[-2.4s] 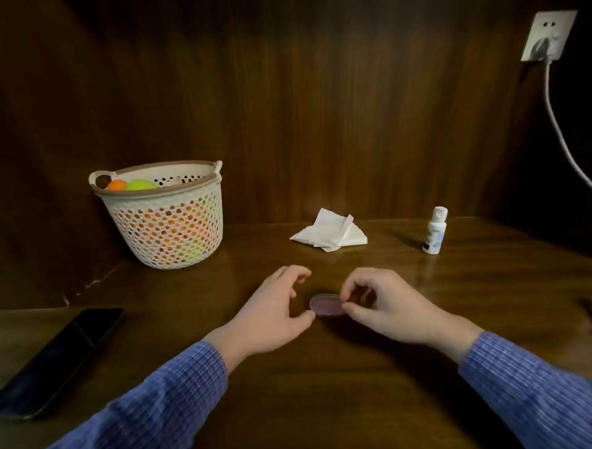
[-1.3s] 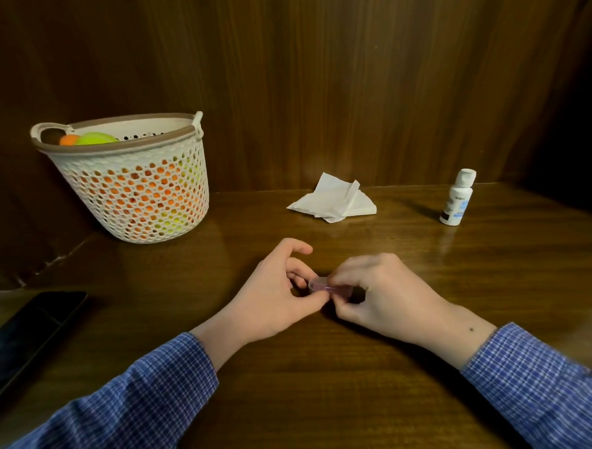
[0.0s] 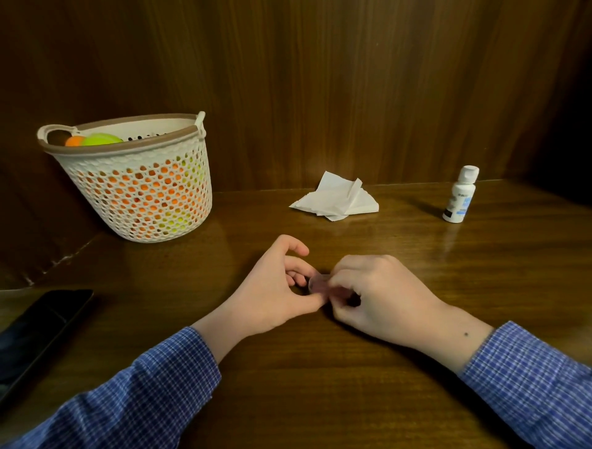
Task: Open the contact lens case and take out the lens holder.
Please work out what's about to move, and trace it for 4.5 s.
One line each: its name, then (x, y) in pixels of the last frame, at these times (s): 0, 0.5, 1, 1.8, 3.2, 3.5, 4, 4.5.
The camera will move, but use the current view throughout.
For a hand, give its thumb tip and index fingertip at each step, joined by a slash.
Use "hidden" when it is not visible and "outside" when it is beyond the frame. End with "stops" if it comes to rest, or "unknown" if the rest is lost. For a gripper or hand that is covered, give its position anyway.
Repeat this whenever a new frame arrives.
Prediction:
clear oval contact lens case: (328, 285) (335, 286) (327, 276) (325, 276) (315, 272) (316, 271) (312, 267) (312, 261)
clear two-well lens holder: (328, 287) (334, 293) (328, 285) (325, 283) (341, 296) stops
pink round cap: hidden (343, 293) (338, 284) (334, 281) hidden hidden hidden (351, 296)
pink round cap: hidden (324, 290) (319, 284) (316, 281) (333, 294) stops
left hand: (328, 297)/(313, 252) (328, 302)/(313, 249) (325, 294)/(301, 242) (325, 291)/(314, 246) (310, 279)/(316, 269) (310, 275)/(317, 267) (306, 270)/(313, 259) (338, 302)/(345, 288)
right hand: (325, 297)/(323, 294) (344, 251)/(340, 255) (345, 245)/(347, 238) (327, 280)/(327, 277) (329, 282)/(317, 272) (327, 287)/(317, 278) (331, 281)/(321, 271) (339, 312)/(341, 297)

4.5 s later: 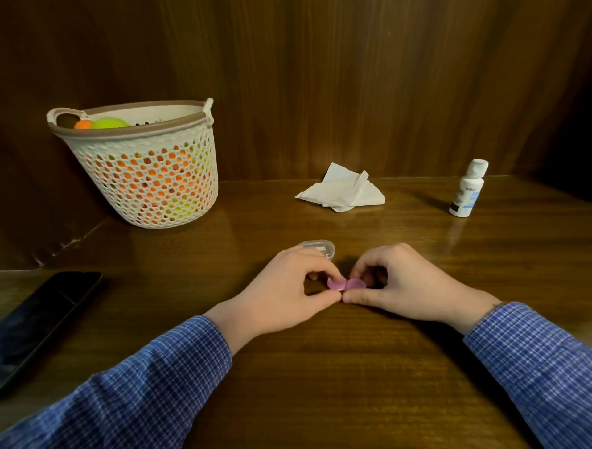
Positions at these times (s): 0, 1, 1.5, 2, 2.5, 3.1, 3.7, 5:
left hand: (343, 290)/(350, 277) (338, 293)/(344, 286) (337, 293)/(343, 286) (337, 293)/(342, 288) (338, 295)/(343, 289) (338, 299)/(345, 289) (338, 298)/(344, 293) (345, 261)/(331, 290)
right hand: (344, 299)/(346, 286) (334, 298)/(340, 293) (334, 290)/(339, 287) (335, 295)/(343, 291) (338, 292)/(342, 290) (335, 300)/(340, 294) (337, 299)/(347, 295) (334, 282)/(373, 302)

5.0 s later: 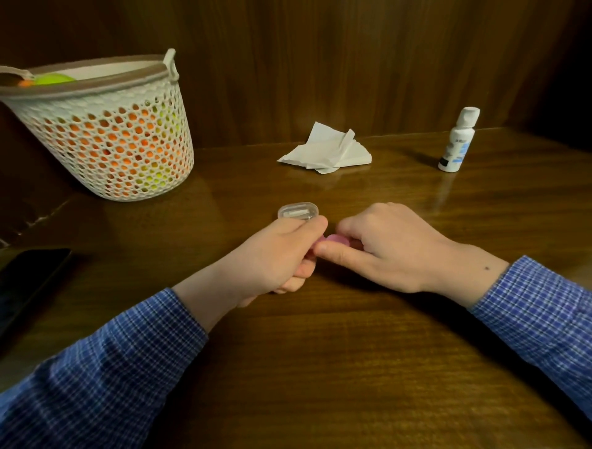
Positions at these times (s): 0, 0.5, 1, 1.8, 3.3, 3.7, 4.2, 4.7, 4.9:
clear two-well lens holder: (325, 243) (324, 255) (321, 234) (322, 246) (330, 250) (327, 252) stops
pink round cap: (338, 241) (336, 253) (332, 231) (333, 244) (340, 245) (338, 248) stops
left hand: (326, 220)/(311, 251) (326, 229)/(310, 262) (317, 212)/(308, 246) (323, 226)/(314, 255) (323, 257)/(333, 247) (321, 257)/(335, 249) stops
right hand: (312, 241)/(355, 261) (309, 253)/(349, 271) (303, 229)/(348, 248) (302, 240)/(347, 263) (322, 254)/(332, 246) (326, 258)/(326, 248) (333, 257)/(320, 227) stops

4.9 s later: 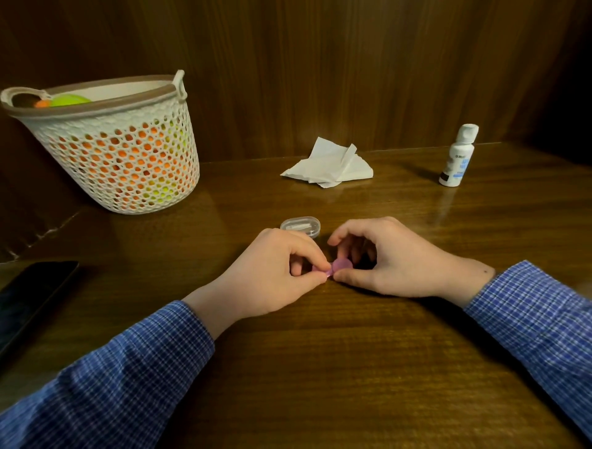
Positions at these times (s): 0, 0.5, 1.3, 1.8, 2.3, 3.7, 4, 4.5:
pink round cap: (342, 267) (342, 266) (343, 268) (341, 268) (340, 268) (339, 265) (339, 265) (351, 250)
right hand: (331, 274)/(323, 242) (334, 274)/(322, 240) (335, 274)/(323, 244) (338, 277)/(328, 254) (332, 278)/(325, 252) (335, 274)/(323, 248) (336, 272)/(325, 254) (348, 256)/(335, 243)

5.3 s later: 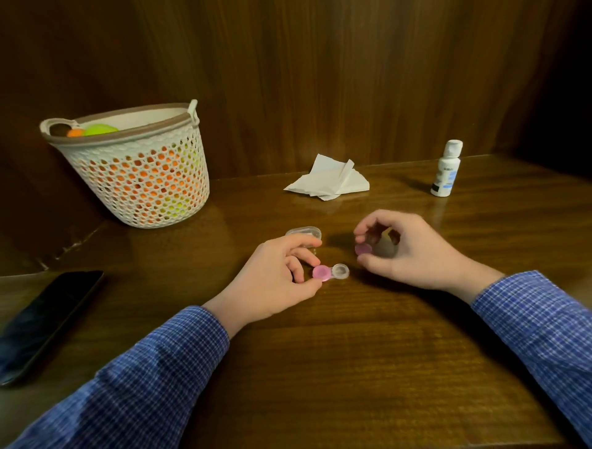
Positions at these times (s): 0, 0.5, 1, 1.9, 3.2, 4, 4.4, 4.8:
clear two-well lens holder: (331, 272) (330, 274) (329, 274) (320, 276) stops
pink round cap: (322, 272) (326, 279) (335, 279) (328, 274) stops
left hand: (322, 280)/(323, 238) (313, 287)/(319, 245) (315, 284)/(325, 252) (318, 279)/(315, 238) (317, 283)/(314, 252) (316, 284)/(317, 255) stops
right hand: (355, 259)/(354, 235) (341, 272)/(339, 254) (326, 291)/(326, 258) (324, 280)/(319, 258) (318, 281)/(327, 274) (315, 285)/(322, 279) stops

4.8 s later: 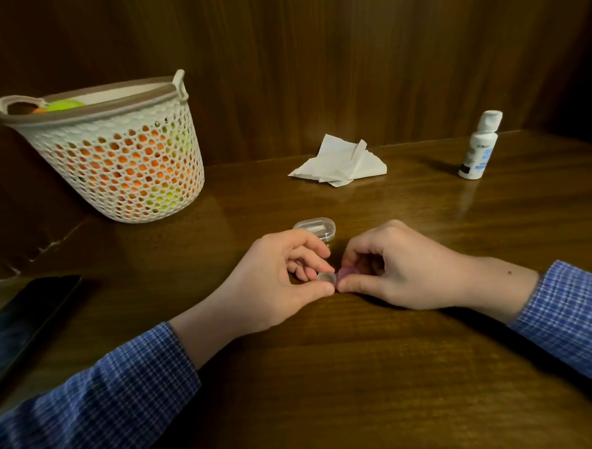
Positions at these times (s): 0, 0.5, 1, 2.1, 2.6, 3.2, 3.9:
pink round cap: (348, 275) (349, 277) (349, 276) (350, 275) (350, 275) (351, 275) (417, 223)
right hand: (333, 287)/(339, 280) (340, 286)/(342, 279) (340, 285)/(327, 251) (342, 284)/(330, 251) (338, 286)/(328, 250) (345, 276)/(330, 251) (416, 222)/(406, 225)

